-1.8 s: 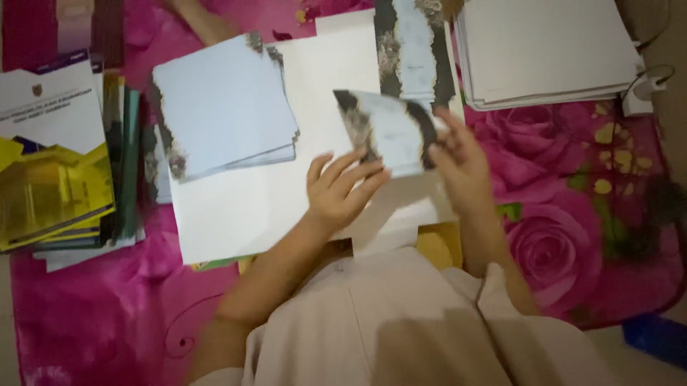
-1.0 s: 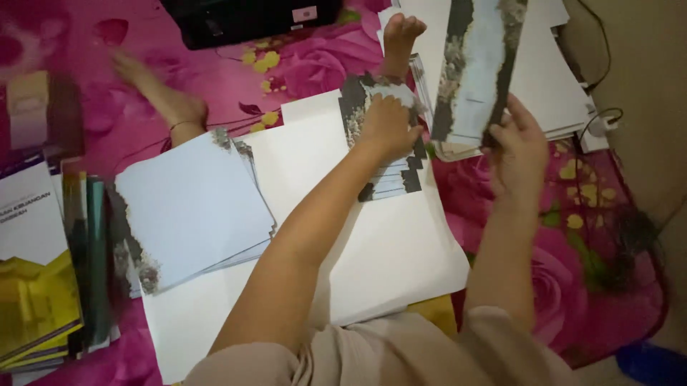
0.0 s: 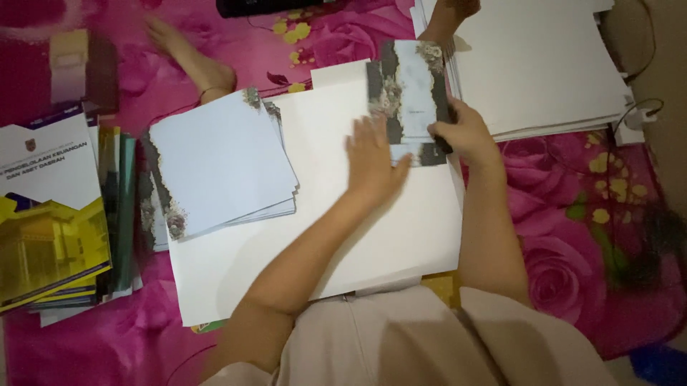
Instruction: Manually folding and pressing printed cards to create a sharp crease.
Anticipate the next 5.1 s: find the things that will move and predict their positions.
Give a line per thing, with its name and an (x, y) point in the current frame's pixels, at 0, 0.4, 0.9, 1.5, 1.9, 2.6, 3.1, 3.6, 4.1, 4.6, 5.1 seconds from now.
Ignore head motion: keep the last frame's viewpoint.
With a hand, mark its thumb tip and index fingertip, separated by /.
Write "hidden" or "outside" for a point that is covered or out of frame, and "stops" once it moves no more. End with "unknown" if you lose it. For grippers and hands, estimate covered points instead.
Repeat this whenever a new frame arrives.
folded blue floral card: (414, 92) (440, 98) (469, 105) (433, 122) (405, 137) stops
stack of folded floral cards: (401, 116) (431, 121) (464, 113) (431, 126) (405, 139) stops
blue floral card: (219, 163) (219, 163) (219, 163) (219, 163) (219, 163) (219, 163) (203, 171) (240, 217) (351, 225) stops
left hand: (410, 156)/(375, 118) (434, 163)/(410, 124) (412, 148)/(414, 114) (389, 159)/(381, 125) (407, 265)/(384, 198) (406, 271)/(379, 206) (194, 222)/(138, 236) (266, 280)/(247, 263) (351, 255)/(334, 219) (341, 251)/(335, 216) (341, 253)/(335, 217)
right hand: (427, 128)/(445, 98) (441, 140)/(458, 116) (454, 159)/(476, 137) (429, 153)/(441, 130) (419, 152)/(447, 120) (426, 145)/(441, 117) (379, 178)/(384, 152) (328, 235)/(319, 218) (361, 258)/(375, 218) (343, 220)/(343, 189) (350, 231)/(350, 199)

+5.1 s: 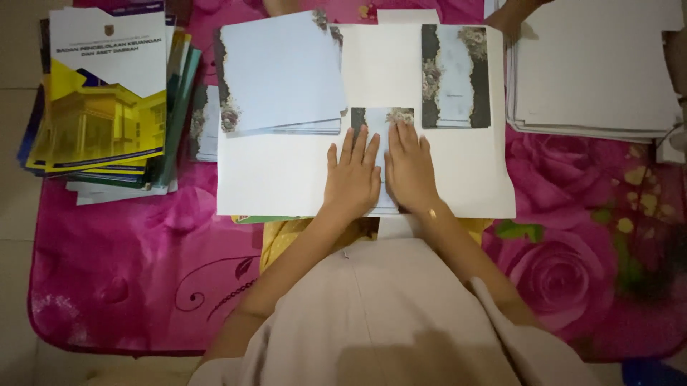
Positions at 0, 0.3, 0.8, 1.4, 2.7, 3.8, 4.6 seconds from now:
right hand: (386, 155)/(391, 128) (388, 197)/(387, 168) (386, 173)/(389, 146) (386, 175)/(389, 148) (390, 194)/(392, 166) (387, 172)/(392, 144) (394, 200)/(394, 172)

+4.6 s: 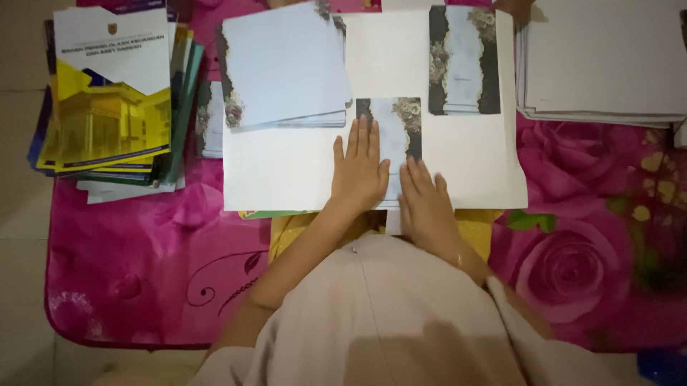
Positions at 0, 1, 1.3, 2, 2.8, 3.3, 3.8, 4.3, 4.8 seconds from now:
left hand: (385, 160)/(376, 126) (388, 180)/(378, 143) (387, 152)/(374, 117) (391, 135)/(376, 100) (383, 174)/(369, 138) (386, 154)/(372, 119) (390, 135)/(375, 101) (388, 147)/(373, 112) (383, 175)/(370, 139)
right hand: (400, 193)/(400, 164) (396, 169)/(397, 142) stops

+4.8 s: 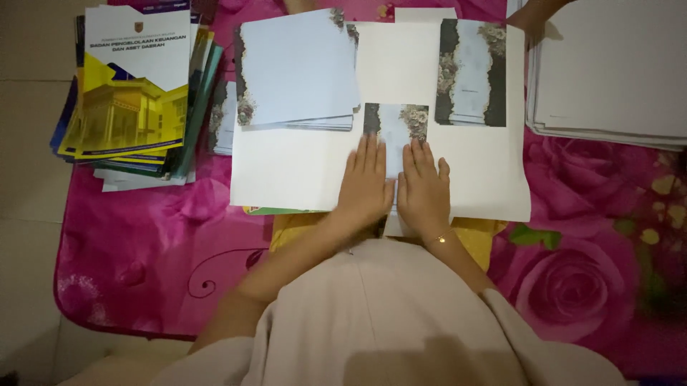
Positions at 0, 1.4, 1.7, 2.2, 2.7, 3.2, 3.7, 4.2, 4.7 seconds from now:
blue floral card: (394, 157) (397, 156) (396, 156) (394, 157) (397, 157) (389, 165) (491, 48) (478, 74) (473, 67)
blue floral card: (296, 68) (296, 68) (296, 68) (296, 68) (296, 68) (296, 68) (296, 68) (296, 68) (279, 88)
left hand: (392, 177)/(381, 142) (402, 139)/(388, 105) (395, 188)/(384, 152) (394, 178)/(381, 141) (400, 161)/(388, 124) (364, 213)/(377, 194) (446, 118)/(462, 91) (440, 116)/(435, 78) (261, 122)/(226, 121)
right hand: (403, 173)/(405, 146) (405, 172)/(408, 145) (405, 171)/(407, 145) (403, 173)/(406, 147) (406, 173)/(408, 147) (424, 187)/(426, 165) (488, 108)/(520, 67) (500, 106)/(524, 75) (473, 102)/(488, 75)

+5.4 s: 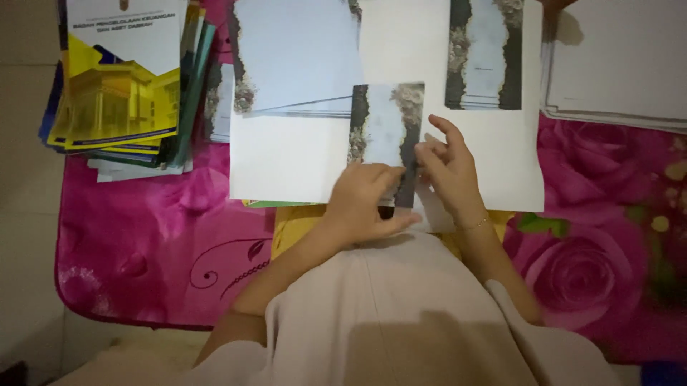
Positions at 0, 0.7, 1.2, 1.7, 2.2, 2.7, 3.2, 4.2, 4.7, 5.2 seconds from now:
blue floral card: (385, 144) (400, 147) stops
left hand: (411, 212)/(401, 169) (395, 154)/(387, 120) stops
right hand: (423, 147)/(433, 120) (406, 162)/(406, 135) (410, 181)/(409, 153) (412, 188)/(410, 158) (411, 167)/(410, 139) (407, 138)/(410, 110) (407, 127)/(410, 100) (407, 168)/(409, 141) (409, 188)/(406, 158) (406, 168)/(407, 139)

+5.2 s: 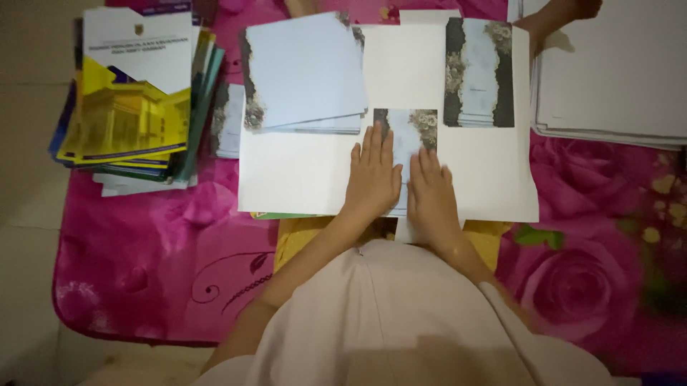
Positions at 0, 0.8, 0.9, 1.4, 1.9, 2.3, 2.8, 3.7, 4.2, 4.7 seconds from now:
left hand: (398, 163)/(389, 133) (398, 163)/(391, 133) (398, 163)/(392, 133) (401, 164)/(386, 130) (403, 161)/(384, 127) (409, 165)/(395, 128) (410, 148)/(395, 113) (409, 186)/(395, 149) (407, 197)/(394, 160) (408, 176)/(394, 140)
right hand: (411, 180)/(412, 152) (411, 183)/(411, 156) (407, 156)/(411, 131) (414, 184)/(415, 157) (417, 176)/(419, 149) stops

